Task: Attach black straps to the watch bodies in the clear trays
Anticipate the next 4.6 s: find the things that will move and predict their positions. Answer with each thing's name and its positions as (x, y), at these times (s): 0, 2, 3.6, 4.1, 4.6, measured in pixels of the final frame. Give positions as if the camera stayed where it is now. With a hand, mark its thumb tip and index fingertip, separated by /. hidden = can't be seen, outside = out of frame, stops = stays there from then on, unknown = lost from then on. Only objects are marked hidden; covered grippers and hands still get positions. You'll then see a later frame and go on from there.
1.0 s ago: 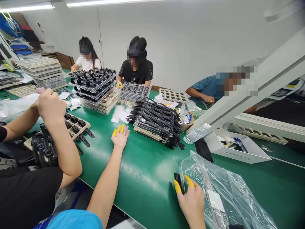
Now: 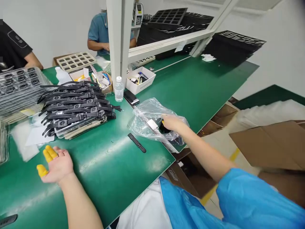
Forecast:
clear tray of watch bodies: hidden hidden outside outside (18, 99)
clear plastic bag: (157, 122) (160, 121) (170, 122) (167, 121) (167, 121)
bunch of black straps: (164, 127) (160, 132) (141, 143) stops
small bunch of black straps: hidden hidden (172, 135) (161, 137) (156, 141)
left hand: (39, 166)/(44, 153) (70, 151)/(73, 143) (62, 154)/(66, 144) outside (2, 124)/(1, 118)
right hand: (163, 121)/(163, 120) (162, 129)/(156, 131) (176, 135)/(172, 137) (167, 137)/(162, 137) (161, 139)/(157, 138)

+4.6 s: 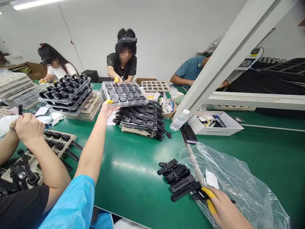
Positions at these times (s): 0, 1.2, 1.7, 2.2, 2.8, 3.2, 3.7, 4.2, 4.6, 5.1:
clear tray of watch bodies: (124, 94) (137, 228) (137, 191) (125, 174) stops
small bunch of black straps: (199, 194) (208, 192) stops
black watch body: hidden (110, 160) (135, 146) (140, 149) (144, 158) (148, 166) (154, 179) (153, 173) (151, 173) (149, 168)
black watch body: hidden (98, 182) (123, 149) (129, 148) stops
black watch body: hidden (83, 207) (110, 152) (117, 145) stops
black watch body: hidden (120, 167) (138, 155) (140, 161) stops
pair of black straps: hidden hidden hidden hidden hidden hidden hidden (194, 187) (194, 187) (155, 177)
right hand: (209, 199)/(203, 194) (186, 191)/(162, 187) (160, 208)/(156, 195) outside (187, 185)/(195, 181) (187, 183)/(197, 182) (186, 182)/(198, 184) (186, 181)/(197, 184) (187, 181)/(197, 185) (153, 173)/(151, 175)

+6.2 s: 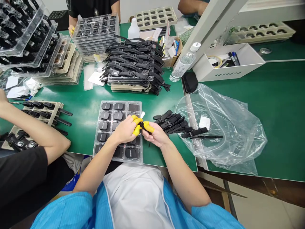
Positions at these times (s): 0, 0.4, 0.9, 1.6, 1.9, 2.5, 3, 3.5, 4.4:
black watch body: (140, 125) (138, 122) (118, 109) (140, 121) (142, 124) (142, 124) (142, 125) (142, 127) (136, 116)
pair of black straps: (147, 132) (150, 132) (152, 126) (145, 129) (145, 130) (145, 130) (145, 129) (145, 130) (144, 120)
left hand: (138, 127)/(142, 122) (140, 124)/(141, 121) (122, 108)/(119, 108) (138, 124)/(146, 116) (137, 126)/(148, 118) (137, 126)/(147, 118) (140, 128)/(148, 119) (140, 129)/(145, 123) (133, 119)/(139, 109)

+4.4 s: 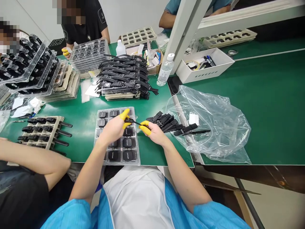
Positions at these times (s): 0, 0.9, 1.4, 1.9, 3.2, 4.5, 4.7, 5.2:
black watch body: (129, 120) (127, 111) stops
black watch body: (114, 113) (115, 113) (115, 113) (124, 114) (135, 123) (136, 120) (136, 121) (136, 124)
pair of black straps: (135, 123) (136, 114) (122, 110) stops
pair of black straps: hidden (160, 114) (145, 126) (142, 127) (139, 126) stops
left hand: (127, 124)/(131, 114) (119, 108)/(119, 107) (115, 116)/(115, 116) (124, 114)/(124, 112) (135, 126)/(138, 119) (132, 124)/(141, 116) (133, 123)/(141, 116) (137, 126)/(141, 119)
right hand: (139, 128)/(140, 129) (155, 111)/(159, 110) (142, 119)/(140, 120) (138, 120)/(138, 122) (137, 121)/(140, 126) stops

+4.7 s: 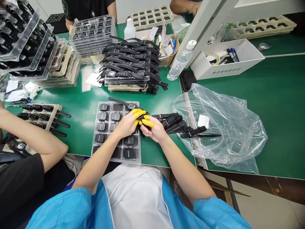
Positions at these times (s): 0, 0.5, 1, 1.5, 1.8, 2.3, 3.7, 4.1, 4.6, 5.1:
black watch body: (141, 118) (141, 121) (141, 115) (120, 105) (117, 106) stops
black watch body: (103, 107) (103, 107) (103, 107) (103, 107) (103, 107) (103, 108) (139, 119) (139, 119) (139, 121) (130, 117)
pair of black straps: (143, 125) (144, 125) (145, 117) (126, 108) (124, 108) (112, 105) stops
pair of black straps: hidden hidden hidden hidden (179, 114) hidden (144, 127) stops
left hand: (136, 119)/(147, 112) (140, 122)/(145, 115) (137, 118)/(144, 108) (113, 106)/(116, 107) (110, 104)/(112, 104) (103, 107)/(102, 106) (134, 122)/(145, 114) (135, 121)/(145, 114) (138, 123)/(143, 118) (135, 116)/(134, 114)
right hand: (142, 120)/(143, 122) (141, 119)/(144, 122) (142, 120)/(143, 119) (163, 111)/(164, 107) (169, 113)/(174, 113) unknown

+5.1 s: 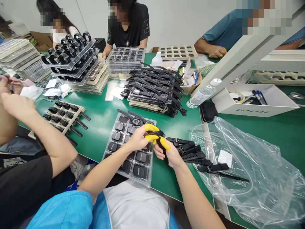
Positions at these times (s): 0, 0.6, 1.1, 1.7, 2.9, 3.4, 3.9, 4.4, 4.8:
black watch body: (152, 134) (158, 138) (157, 141) (159, 140) (122, 119) stops
black watch body: (145, 132) (145, 132) (145, 132) (145, 132) (145, 132) (145, 132) (144, 133) (145, 131) (152, 133)
pair of black straps: (162, 147) (160, 145) (159, 148) (162, 145) (131, 125) (129, 122) (117, 115) stops
pair of black straps: hidden hidden hidden hidden hidden hidden (195, 142) (204, 139) (166, 146)
left hand: (156, 134)/(154, 131) (154, 140)/(165, 134) (153, 140)/(164, 135) (156, 142)/(164, 135) (119, 118)/(121, 119) (120, 114)/(118, 114) (146, 137)/(145, 135) (146, 134)/(144, 134) (157, 134)/(157, 130)
right hand: (160, 139)/(158, 146) (160, 140)/(159, 143) (159, 141)/(159, 147) (161, 138)/(162, 145) (183, 138)/(186, 134) unknown

